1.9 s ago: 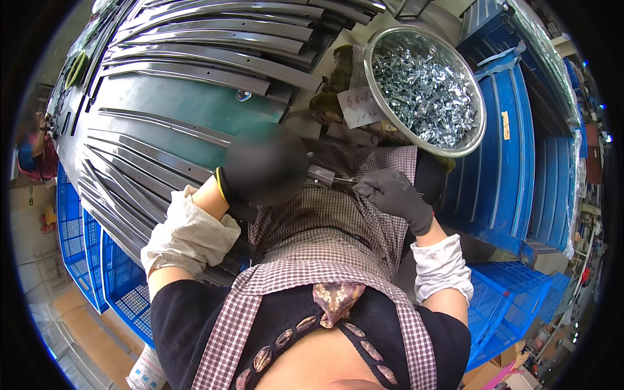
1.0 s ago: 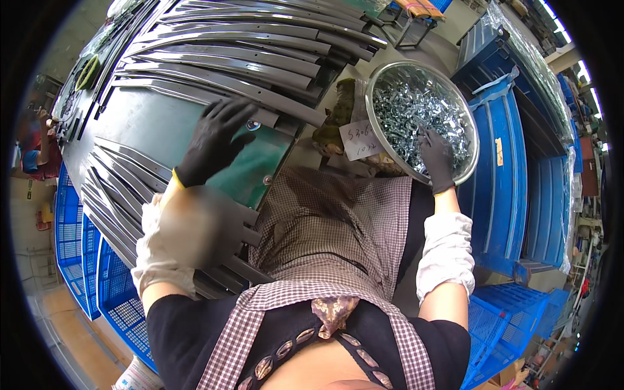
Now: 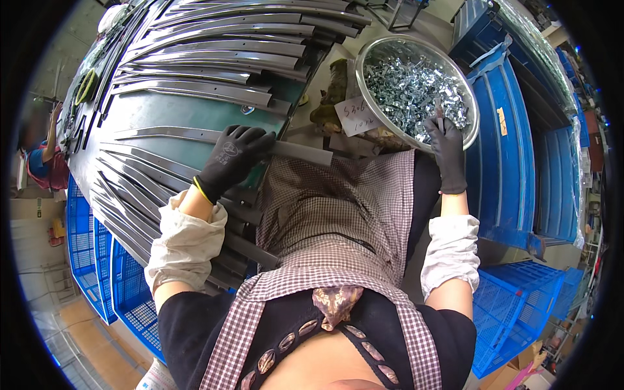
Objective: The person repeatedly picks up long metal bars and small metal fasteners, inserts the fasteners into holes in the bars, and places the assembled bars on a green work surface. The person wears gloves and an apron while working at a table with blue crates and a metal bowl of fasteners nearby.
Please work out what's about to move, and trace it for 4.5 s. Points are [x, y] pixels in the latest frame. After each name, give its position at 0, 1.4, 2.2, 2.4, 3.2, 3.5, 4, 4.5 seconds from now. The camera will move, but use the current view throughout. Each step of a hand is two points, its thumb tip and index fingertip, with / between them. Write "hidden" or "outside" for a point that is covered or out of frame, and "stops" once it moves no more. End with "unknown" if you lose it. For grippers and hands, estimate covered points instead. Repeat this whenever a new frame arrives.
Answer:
long curved gray metal bar: [203, 136] [218, 132] [224, 134] [221, 136] [187, 160] [167, 157] stops
long curved gray metal bar: [203, 87] [203, 87] [203, 87] [203, 87] [203, 87] [203, 87] [194, 90] [204, 126]
small metal hand tool: [440, 119] [352, 161] [347, 176] [342, 182] [413, 123] [410, 125] [405, 129] [399, 134]
left hand: [264, 158]/[271, 137] [310, 169]/[320, 143] [305, 178]/[317, 156] [305, 179]/[317, 158] [285, 224]/[305, 198] [252, 234]/[262, 215] [243, 111]/[247, 89] [282, 162]/[290, 138]
right hand: [426, 122]/[425, 122] [335, 186]/[339, 173] [355, 185]/[356, 186] [349, 188]/[353, 190] [403, 128]/[411, 125] [405, 111]/[416, 108] [427, 109]/[425, 99] [388, 143]/[382, 137]

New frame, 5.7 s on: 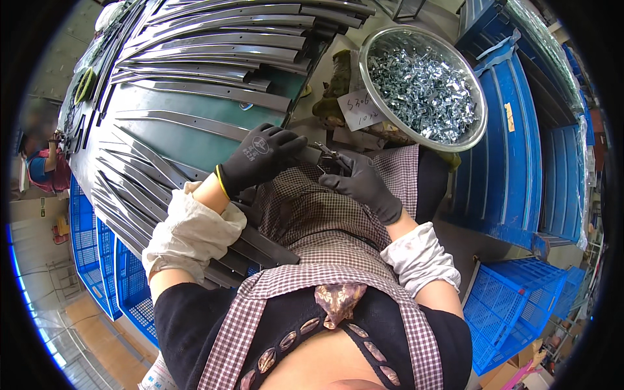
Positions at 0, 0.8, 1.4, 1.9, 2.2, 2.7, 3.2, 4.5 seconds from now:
long curved gray metal bar: [207, 124] [213, 128] [206, 134] [175, 179] [167, 182] hidden hidden hidden
long curved gray metal bar: [210, 89] [210, 89] [210, 89] [210, 89] [210, 89] [210, 89] [207, 108] [214, 122]
small metal hand tool: [331, 155] [340, 170] [338, 176] [425, 108] [429, 104] [435, 96] [414, 119] [348, 147]
small silver fastener clip: hidden hidden hidden hidden hidden hidden [390, 139] [340, 162]
left hand: [292, 166]/[304, 141] [299, 168]/[310, 148] [299, 175]/[313, 155] [269, 220]/[281, 196] [245, 243]/[247, 227] [246, 122]/[249, 99] [276, 136]/[281, 119] [306, 154]/[317, 126]
right hand: [319, 178]/[323, 168] [350, 179]/[353, 181] [347, 178]/[358, 180] [418, 112]/[419, 104] [407, 100]/[409, 95] [427, 101]/[427, 96] [402, 130]/[399, 123] [336, 172]/[340, 160]

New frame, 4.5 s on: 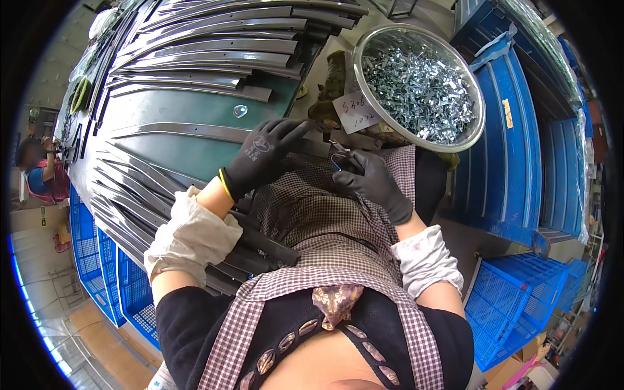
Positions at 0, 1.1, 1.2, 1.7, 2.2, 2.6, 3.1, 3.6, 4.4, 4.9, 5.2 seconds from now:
long curved gray metal bar: [208, 132] [211, 138] [208, 139] [210, 141] [174, 159] stops
long curved gray metal bar: [207, 85] [207, 85] [207, 85] [207, 85] [207, 85] [207, 85] [199, 91] [205, 106] [207, 127] stops
small metal hand tool: [344, 152] [337, 170] [338, 174] [375, 153] hidden hidden hidden hidden [413, 134] [332, 176] [327, 180]
small silver fastener clip: hidden hidden hidden hidden hidden hidden hidden hidden [383, 150] [327, 186] [327, 186]
left hand: [301, 160]/[311, 132] [299, 171]/[311, 147] [298, 172]/[310, 148] [296, 175]/[311, 150] [221, 169]/[221, 161] [219, 115]/[218, 98] [254, 126]/[261, 107] [290, 151]/[302, 129] [296, 153]/[301, 127] [310, 210]/[320, 200] [311, 212]/[321, 200]
right hand: [333, 177]/[336, 164] [344, 176]/[352, 177] [339, 174]/[349, 174] [381, 164]/[383, 159] [422, 123]/[429, 117] [434, 122]/[439, 122] [438, 109]/[443, 117] [446, 100]/[442, 102] [394, 149]/[392, 145] [320, 211]/[324, 184] [320, 218]/[328, 183]

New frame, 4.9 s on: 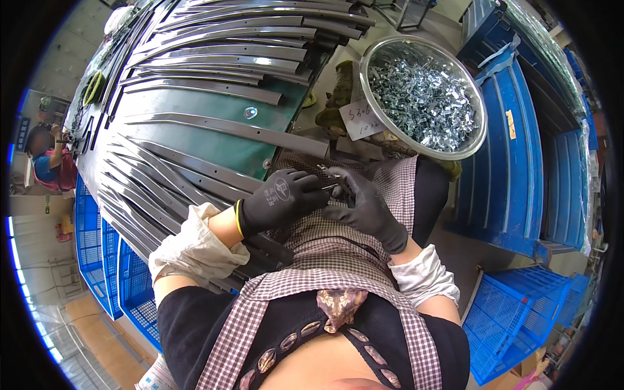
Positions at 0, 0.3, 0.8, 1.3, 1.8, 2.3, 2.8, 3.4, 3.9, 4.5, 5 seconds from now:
long curved gray metal bar: [222, 125] [222, 125] [225, 128] [224, 127] [220, 126] [214, 129] [162, 164] [138, 162] [136, 161] [133, 166] [177, 163]
small metal hand tool: [335, 178] [330, 183] [334, 159] [340, 154] [342, 171] [355, 173] hidden hidden hidden hidden hidden
left hand: [313, 210]/[322, 201] [314, 212]/[324, 201] [304, 170]/[315, 148] [302, 168]/[315, 146] [303, 166]/[314, 145] [305, 171]/[317, 151] [295, 202]/[311, 179] [286, 198]/[282, 179] [283, 197]/[279, 182] [282, 196]/[283, 169] [121, 23]/[112, 16]
right hand: [322, 211]/[327, 186] [321, 218]/[331, 186] [326, 180]/[334, 164] [337, 167]/[349, 164] [349, 176]/[355, 180] [366, 179]/[372, 177] [405, 168]/[412, 170] [407, 175]/[411, 165] [408, 177]/[415, 177] [407, 179]/[414, 176] [402, 173]/[407, 169]

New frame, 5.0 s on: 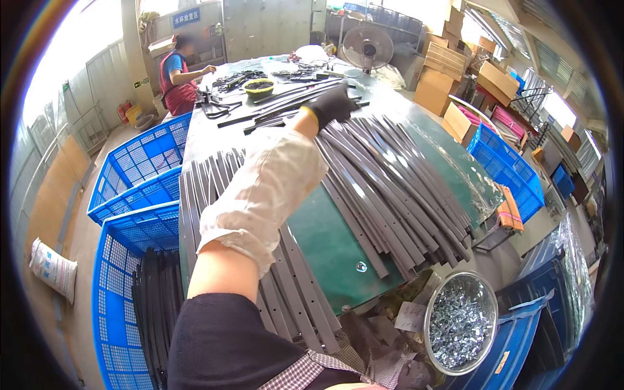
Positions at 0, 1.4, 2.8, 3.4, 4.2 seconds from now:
long curved gray metal bar: [343, 210] [343, 210] [336, 256] [350, 279] [348, 276]
left hand: [359, 112]/[356, 93] [364, 184]/[373, 161] [358, 308]/[374, 299] [360, 347]/[372, 338] [366, 330]/[390, 321]
right hand: [405, 365]/[409, 365] [405, 368]/[410, 369] [452, 344]/[454, 345] [397, 358]/[398, 356] [377, 355]/[383, 345]

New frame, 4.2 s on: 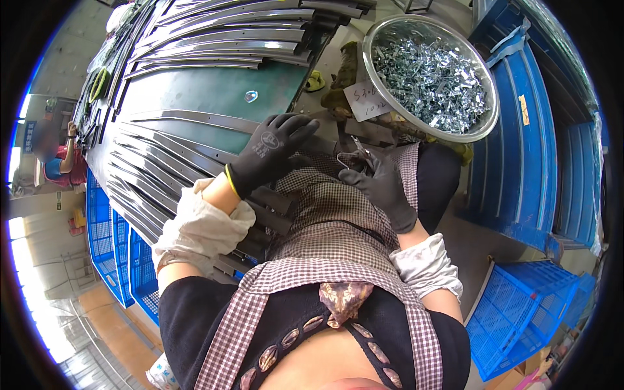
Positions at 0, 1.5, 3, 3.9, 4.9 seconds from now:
long curved gray metal bar: [229, 122] [214, 131] [198, 136] stops
long curved gray metal bar: [195, 64] [195, 64] [198, 103] [221, 112] [233, 111]
small metal hand tool: [362, 151] [363, 155] hidden [402, 140] [337, 165]
small silver fastener clip: hidden hidden [455, 149] [369, 163] [332, 179]
left hand: [310, 153]/[320, 121] [303, 159]/[312, 138] [262, 108]/[261, 100] [284, 133]/[289, 120] [308, 187]/[330, 169]
right hand: [341, 172]/[346, 153] [376, 163]/[383, 161] [467, 98]/[462, 88] [380, 150]/[371, 140] [326, 193]/[324, 174]

